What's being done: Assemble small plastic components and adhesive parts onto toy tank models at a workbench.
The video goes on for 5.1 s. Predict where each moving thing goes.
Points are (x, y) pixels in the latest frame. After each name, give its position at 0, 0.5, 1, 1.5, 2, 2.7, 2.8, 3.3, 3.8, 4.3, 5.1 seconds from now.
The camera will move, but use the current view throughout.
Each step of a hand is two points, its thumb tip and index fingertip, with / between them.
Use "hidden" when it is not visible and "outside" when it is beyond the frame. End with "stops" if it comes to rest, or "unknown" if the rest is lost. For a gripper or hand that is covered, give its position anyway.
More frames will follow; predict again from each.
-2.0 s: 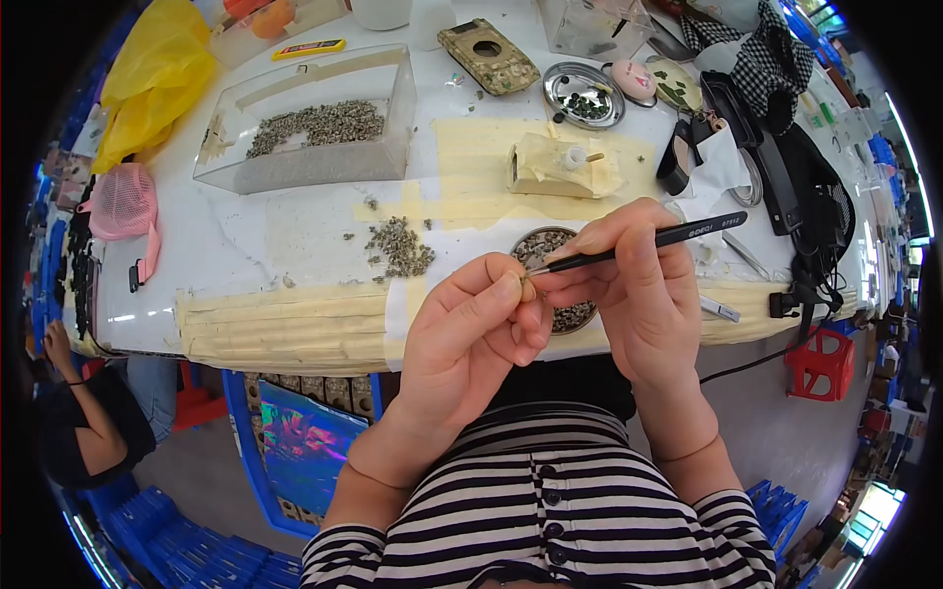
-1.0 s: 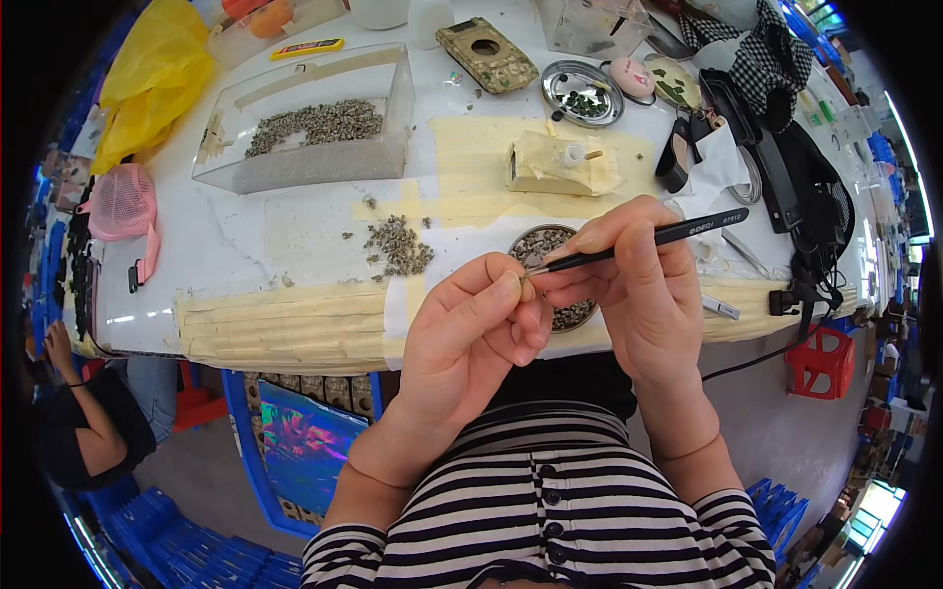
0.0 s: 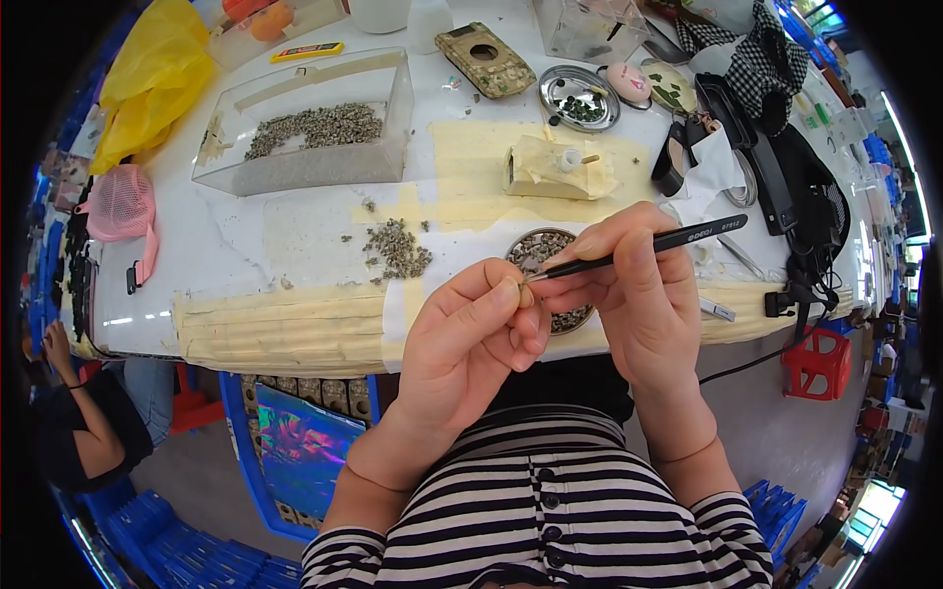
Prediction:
black tweezers: (642, 247) (640, 250) (641, 310) (624, 320) (614, 321) (617, 320) (616, 319) (654, 298) (663, 292) (658, 295) (659, 369)
tiny tan plastic model part: (523, 284) (523, 284) (526, 281) (528, 285) (530, 286) (534, 288) (532, 288) (516, 264) (519, 259) (543, 274) (559, 301)
left hand: (492, 276)/(522, 299) (492, 277)/(516, 298) (508, 292)/(502, 278) (512, 289)/(509, 280) (512, 287)/(508, 277) (516, 287)/(512, 277) (514, 286)/(510, 277) (487, 255)/(521, 273) (502, 260)/(536, 268) (522, 281)/(551, 295) (540, 307)/(538, 294)
right hand: (636, 230)/(583, 248) (653, 223)/(586, 231) (560, 296)/(583, 266) (543, 294)/(567, 276) (539, 300)/(560, 282) (543, 299)/(566, 280) (541, 302)/(564, 280) (612, 293)/(608, 260) (614, 270)/(608, 253) (583, 278)/(585, 249) (573, 311)/(582, 286)

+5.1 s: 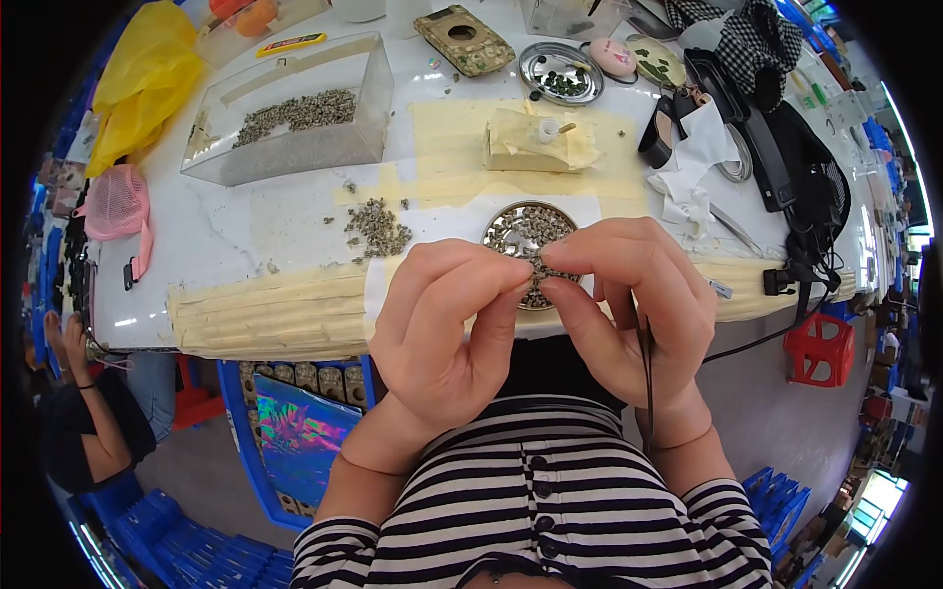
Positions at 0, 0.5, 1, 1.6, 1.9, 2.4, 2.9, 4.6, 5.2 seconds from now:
black tweezers: (645, 342) (639, 337) (628, 337) stops

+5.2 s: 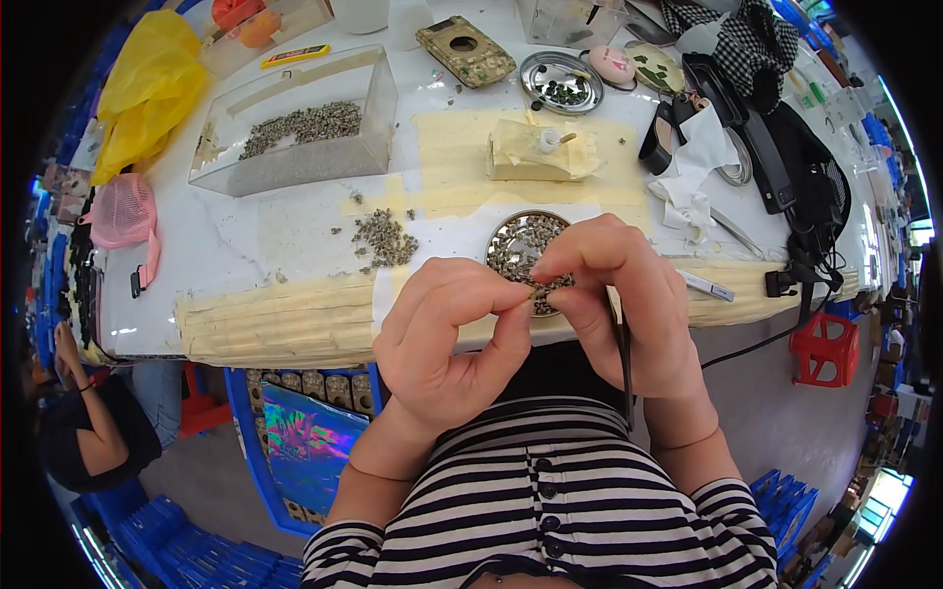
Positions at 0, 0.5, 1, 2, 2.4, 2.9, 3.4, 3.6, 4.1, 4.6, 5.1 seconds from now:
black tweezers: (623, 342) (632, 364) (629, 364) (679, 303) (647, 205) (679, 232) (675, 298) (677, 301) (671, 307) stops
tiny tan plastic model part: (536, 293) (513, 276) (515, 278) (505, 261) (506, 220) (503, 217) (522, 232) (529, 234) stops
glue applicator needle with tan handle: (567, 138) (567, 138) (567, 138) (567, 138) (567, 138) (595, 135) (607, 211) (610, 214) (601, 216) stops
left hand: (522, 297)/(515, 287) (507, 292)/(494, 276) (507, 292)/(496, 277) (488, 273)/(493, 266) (488, 229)/(497, 229) (491, 222)/(499, 223) (513, 243)/(510, 235) (523, 252)/(515, 240) (520, 256)/(513, 243) stops
right hand: (545, 289)/(556, 268) (545, 301)/(533, 261) (539, 305)/(523, 262) (599, 229)/(600, 206) (592, 156)/(600, 135) (609, 153)/(614, 134) (602, 209)/(605, 192) (602, 212)/(605, 197) (592, 213)/(598, 198) stops

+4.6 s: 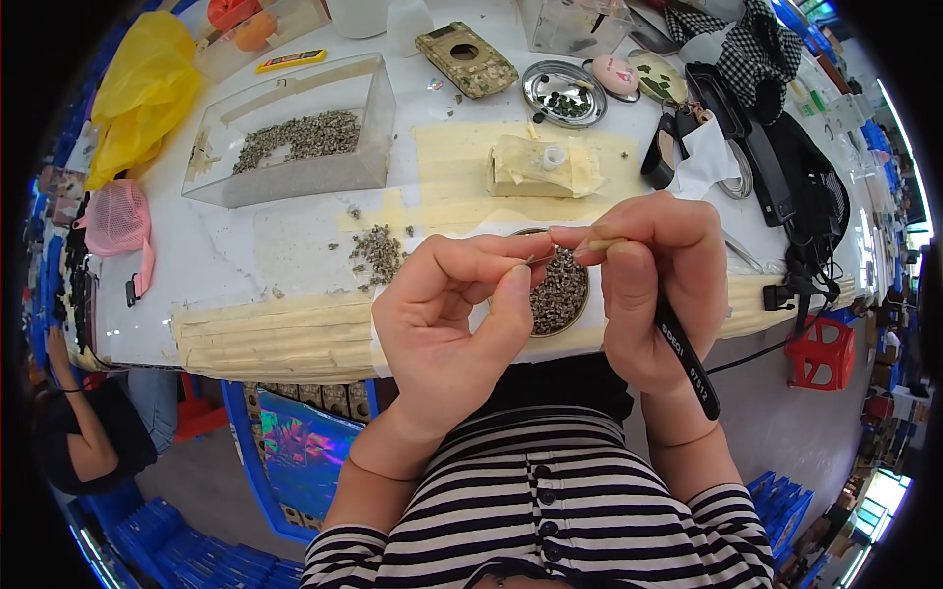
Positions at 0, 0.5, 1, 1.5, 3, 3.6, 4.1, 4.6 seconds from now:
black tweezers: (672, 336) (671, 339) (672, 339) (710, 289) (722, 326) (732, 317) stops
tiny tan plastic model part: (529, 261) (533, 261) (532, 260) (524, 254) (487, 306) hidden hidden (454, 307)
glue applicator needle with tan handle: (604, 244) (605, 245) (608, 248) (648, 195) (570, 152) stops
left hand: (522, 278)/(512, 267) (523, 273)/(514, 273) (527, 282)/(516, 268) (506, 271)/(503, 262) (474, 318)/(472, 310) (595, 265)/(601, 261) (572, 262)/(588, 242) (444, 330)/(438, 304)
right hand: (595, 239)/(599, 227) (595, 241)/(605, 228) (597, 246)/(605, 229) (638, 196)/(643, 183) (688, 242)/(684, 219) (712, 243)/(704, 234) (714, 256)/(701, 239) (768, 340)/(694, 249)

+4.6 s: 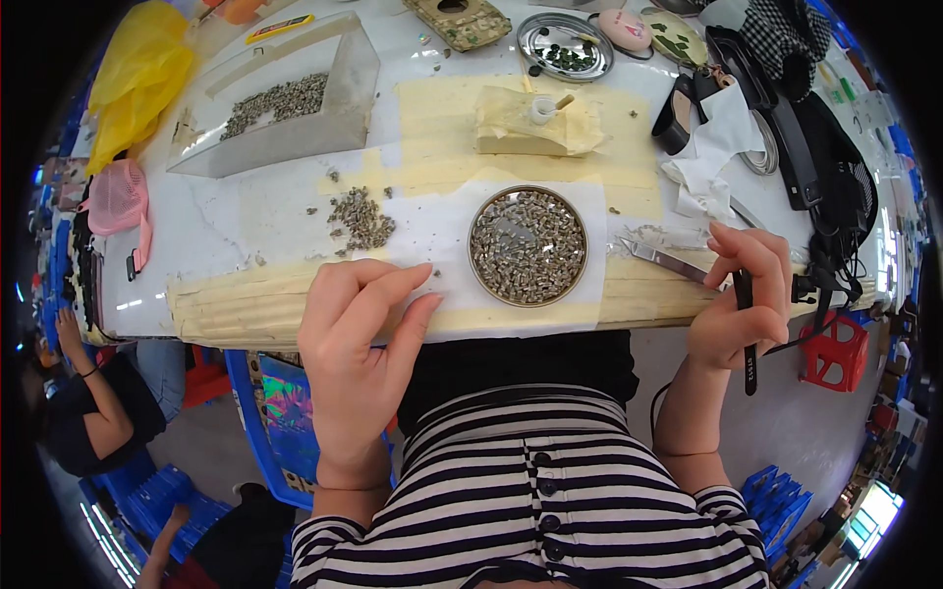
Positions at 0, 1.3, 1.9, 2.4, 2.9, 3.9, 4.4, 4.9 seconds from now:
black tweezers: (746, 306) (708, 349) (721, 232) (735, 232) (669, 472) (572, 448) (571, 443) (724, 232)
tiny tan plastic model part: (438, 274) (458, 273) (487, 273) (506, 296) (513, 307) (523, 301) (520, 297) (464, 280)
left hand: (427, 298)/(419, 271) (415, 260)/(463, 244) (450, 275)/(487, 250) (475, 307)/(501, 271) (495, 320)/(512, 285) (505, 319)/(516, 287) (503, 313)/(512, 286) (459, 289)/(463, 270)
right hand: (788, 340)/(710, 224) (650, 373)/(703, 221) (723, 221)/(726, 221) (722, 222)/(728, 222) (573, 338)/(588, 314) (534, 308)/(548, 291) (539, 293)/(551, 288) (720, 220)/(724, 203)

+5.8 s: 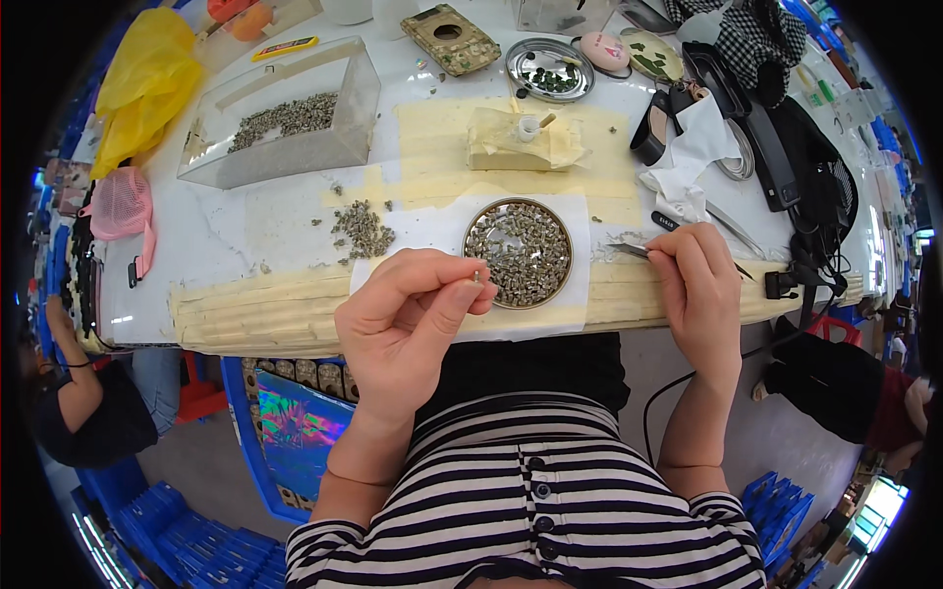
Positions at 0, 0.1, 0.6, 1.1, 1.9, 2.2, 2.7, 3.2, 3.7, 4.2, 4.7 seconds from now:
tiny tan plastic model part: (477, 275) (485, 279) (509, 306) (512, 311) (507, 320) (506, 323) stops
silver utility knife: (639, 252) (657, 253) (555, 298) (556, 292) (551, 297) (549, 310) (551, 297) (550, 298) (552, 300) (547, 300) (546, 310)
left hand: (470, 287)/(476, 266) (476, 291)/(484, 271) (495, 312)/(509, 294) (499, 316)/(512, 298) (495, 319)/(507, 306) (491, 322)/(504, 305) (491, 322)/(503, 308) (492, 321)/(503, 307) (489, 319)/(500, 305) (489, 325)/(500, 311) (488, 324)/(498, 313)
right hand: (658, 254)/(665, 249) (662, 258)/(666, 252) (507, 342)/(577, 286) (511, 330)/(591, 284) (508, 332)/(583, 291) (510, 343)/(584, 305) (508, 334)/(589, 293) (508, 335)/(586, 292) (511, 339)/(590, 295) (505, 336)/(583, 293) (509, 347)/(584, 302)

